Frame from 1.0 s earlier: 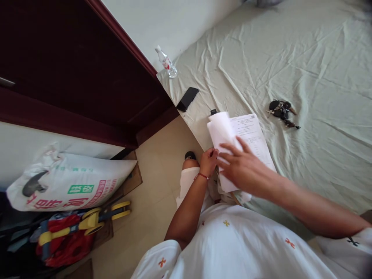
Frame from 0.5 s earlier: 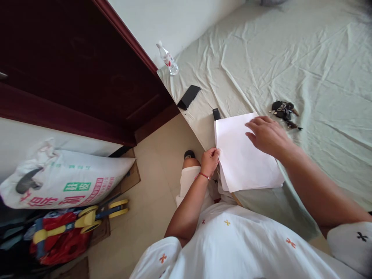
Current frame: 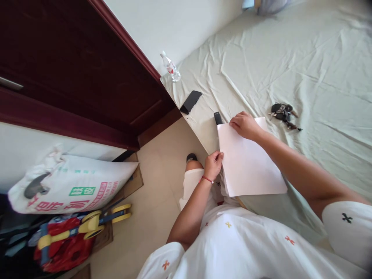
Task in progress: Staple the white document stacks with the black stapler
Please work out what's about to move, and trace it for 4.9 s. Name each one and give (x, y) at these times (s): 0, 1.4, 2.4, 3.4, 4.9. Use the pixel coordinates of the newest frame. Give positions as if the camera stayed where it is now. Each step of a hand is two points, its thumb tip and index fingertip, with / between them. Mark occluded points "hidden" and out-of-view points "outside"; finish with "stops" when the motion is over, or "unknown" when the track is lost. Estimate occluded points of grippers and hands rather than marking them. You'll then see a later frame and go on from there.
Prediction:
white document stack: (250, 158) (253, 165) (252, 166) (249, 159) (250, 158)
left hand: (224, 153)/(223, 160) (219, 135)/(220, 139) (224, 139)/(218, 125) (224, 164)/(224, 174) (228, 160)/(224, 168)
right hand: (231, 123)/(230, 128) (229, 128)/(229, 132) (231, 127)/(231, 132) (260, 130)/(262, 120) (262, 140)/(266, 144)

